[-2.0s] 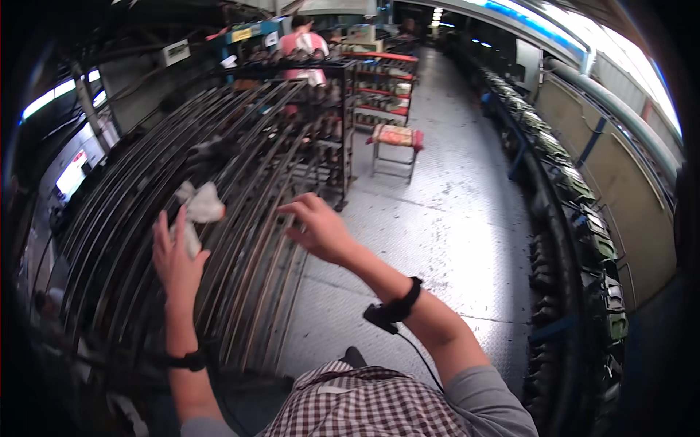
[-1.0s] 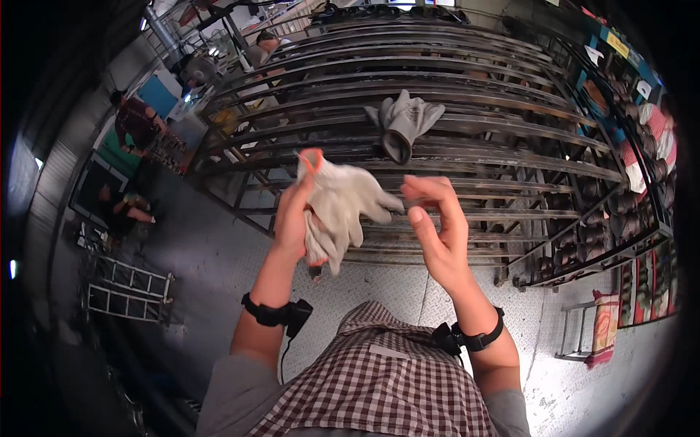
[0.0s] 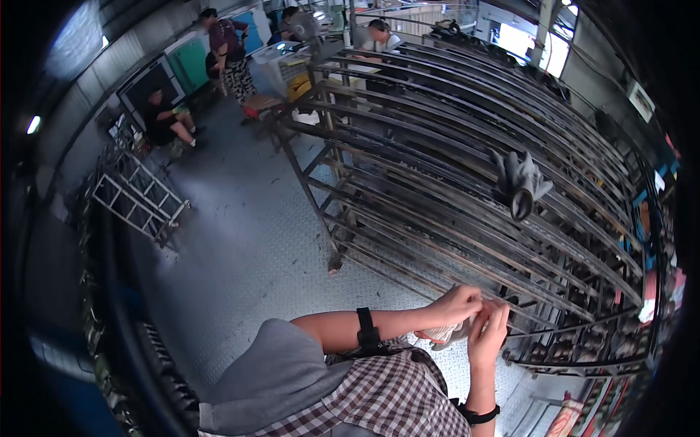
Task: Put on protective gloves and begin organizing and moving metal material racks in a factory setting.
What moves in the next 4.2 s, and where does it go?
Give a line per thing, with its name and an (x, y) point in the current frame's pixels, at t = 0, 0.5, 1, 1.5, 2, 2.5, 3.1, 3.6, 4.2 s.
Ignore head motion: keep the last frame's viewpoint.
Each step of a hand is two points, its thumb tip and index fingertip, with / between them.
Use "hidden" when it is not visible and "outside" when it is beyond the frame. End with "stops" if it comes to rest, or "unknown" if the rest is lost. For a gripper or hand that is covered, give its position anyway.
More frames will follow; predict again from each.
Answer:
white knit glove with orange cuff: (472, 319) (477, 302) (525, 313) (553, 337) (554, 314) (552, 314) (545, 309) (525, 326) (525, 346)
white knit glove with orange cuff: (440, 334) hidden hidden hidden hidden hidden (484, 308) (476, 323) (518, 300)
left hand: (482, 303)/(477, 306) (475, 290)/(471, 293) (507, 340)/(502, 340) (523, 365)/(520, 363) (527, 353)/(525, 348) (520, 366)/(523, 361) (517, 352)/(522, 339) (507, 271)/(507, 286) (494, 300)/(511, 277)
right hand: (483, 312)/(486, 304) (460, 320)/(464, 308) (522, 329)/(525, 313) (561, 325)/(573, 305) (569, 312)/(570, 301) (577, 292)/(577, 276) (535, 283)/(551, 268) (524, 291)/(517, 301) (533, 312)/(520, 310)

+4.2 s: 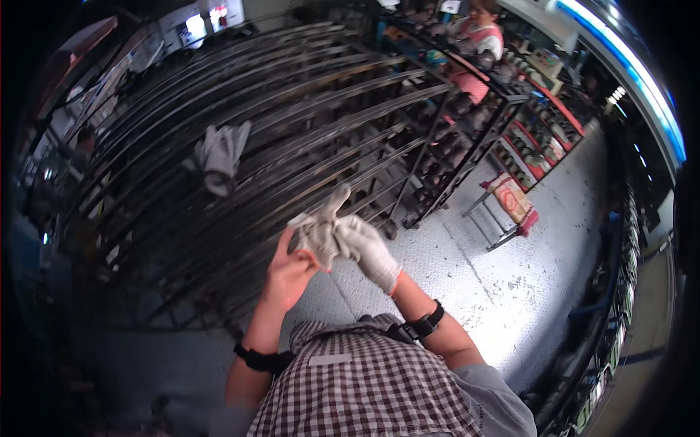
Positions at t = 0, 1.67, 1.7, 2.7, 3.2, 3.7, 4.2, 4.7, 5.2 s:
white knit glove with orange cuff: (369, 249) (340, 271) (342, 270) (343, 279) (441, 261) (425, 276) (400, 292) (376, 296) (390, 282)
white knit glove with orange cuff: (322, 229) (308, 232) (311, 233) (317, 233) (175, 225) (183, 184) (318, 268) (314, 284) (316, 291)
gray coated work glove: (220, 156) (220, 156) (220, 156) (220, 156) (220, 156) (208, 152) (356, 254) (340, 285) (362, 277)
left hand: (302, 257)/(299, 222) (280, 214)/(316, 202) (279, 214)/(311, 197) (305, 198)/(328, 191) (180, 180)/(164, 179) (193, 154)/(177, 141) (344, 253)/(342, 228) (331, 264)/(335, 253) (345, 278)/(338, 283)
right hand: (343, 222)/(333, 233) (311, 267)/(317, 261) (313, 265)/(319, 259) (312, 285)/(314, 277) (424, 237)/(420, 234) (410, 258)/(406, 254) (366, 288)/(360, 273) (342, 291)/(339, 284) (369, 268)/(370, 266)

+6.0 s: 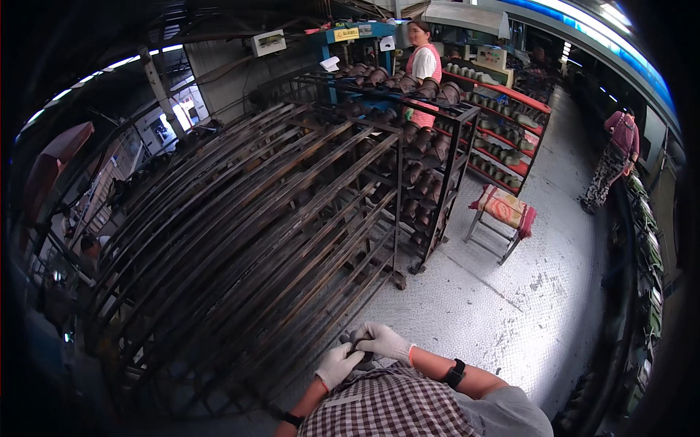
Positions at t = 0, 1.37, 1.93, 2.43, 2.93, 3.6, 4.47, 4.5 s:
white knit glove with orange cuff: (385, 342) (385, 343) (384, 323) (380, 328) (379, 331) stops
white knit glove with orange cuff: (338, 365) (337, 356) (350, 355) (336, 338) (341, 350) (345, 354) (335, 348) (336, 348)
gray coated work glove: (359, 346) (356, 342) (352, 320) (341, 310) (344, 308) (353, 319) stops
left hand: (359, 351)/(358, 354) (350, 337)/(355, 339) (367, 338)/(366, 340) (345, 317)/(349, 315) (357, 330)/(359, 331) (363, 338)/(359, 336) (351, 337)/(346, 323) (350, 337)/(346, 325)
right hand: (358, 344)/(359, 340) (364, 346)/(354, 335) (359, 318)/(337, 319) (355, 315)/(346, 314) (355, 320)/(351, 305) (360, 324)/(350, 319) (357, 313)/(349, 315) (357, 315)/(348, 316)

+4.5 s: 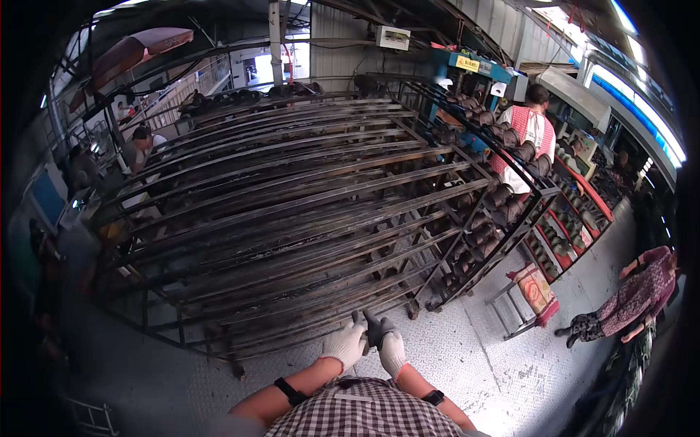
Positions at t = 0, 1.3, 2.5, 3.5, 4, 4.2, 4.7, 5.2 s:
white knit glove with orange cuff: (392, 352) (326, 353) (330, 355) (309, 370) (317, 361) (332, 357) hidden hidden
white knit glove with orange cuff: (345, 345) (296, 373) (302, 377) (281, 390) (292, 376) (309, 372) (313, 364) (310, 355)
gray coated work glove: (374, 328) (292, 347) (294, 353) (282, 359) (303, 345) (309, 338) (310, 320) (307, 308)
left hand: (362, 341)/(364, 328) (308, 364)/(303, 361) (316, 366)/(312, 364) (292, 369)/(297, 372) (309, 357)/(303, 366) (329, 358)/(321, 363) (333, 349)/(327, 348) (337, 345)/(332, 336)
right hand: (378, 324)/(369, 321) (297, 343)/(283, 344) (299, 352)/(283, 352) (288, 362)/(280, 366) (294, 357)/(287, 348) (294, 339)/(285, 323) (307, 304)/(289, 301) (305, 292)/(288, 285)

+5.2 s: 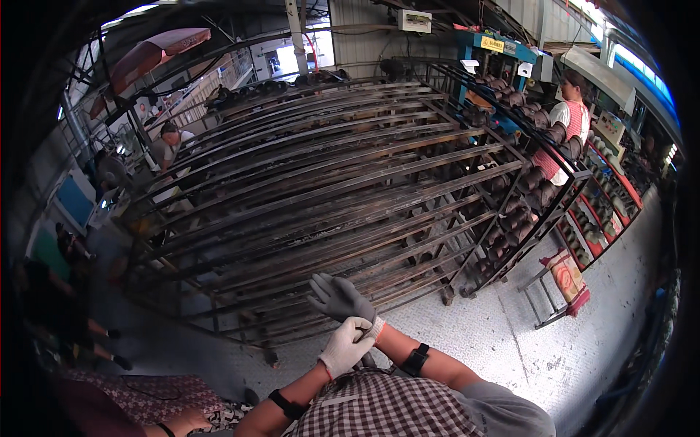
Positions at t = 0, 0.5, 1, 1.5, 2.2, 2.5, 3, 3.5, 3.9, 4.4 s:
white knit glove with orange cuff: (346, 346) (348, 339) (376, 342) (384, 340) (324, 304) (223, 249) (225, 237) stops
gray coated work glove: (343, 298) (385, 285) (401, 299) (397, 322) (430, 259) (433, 195) (425, 189) stops
gray coated work glove: hidden (365, 342) (392, 358) (385, 344) (371, 313) (271, 255) (262, 264) stops
left hand: (373, 336)/(368, 327) (373, 331)/(366, 316) (400, 342)/(389, 339) (406, 339)/(402, 337) (351, 294)/(356, 291) (236, 226)/(239, 223) (246, 219)/(247, 230) stops
right hand: (341, 282)/(324, 276) (382, 263)/(383, 257) (398, 281)/(403, 271) (384, 336)/(375, 321) (413, 245)/(418, 223) (418, 176)/(420, 166) (411, 173)/(412, 173) (412, 176)/(411, 175) (411, 169)/(411, 174) (408, 167)/(410, 175)

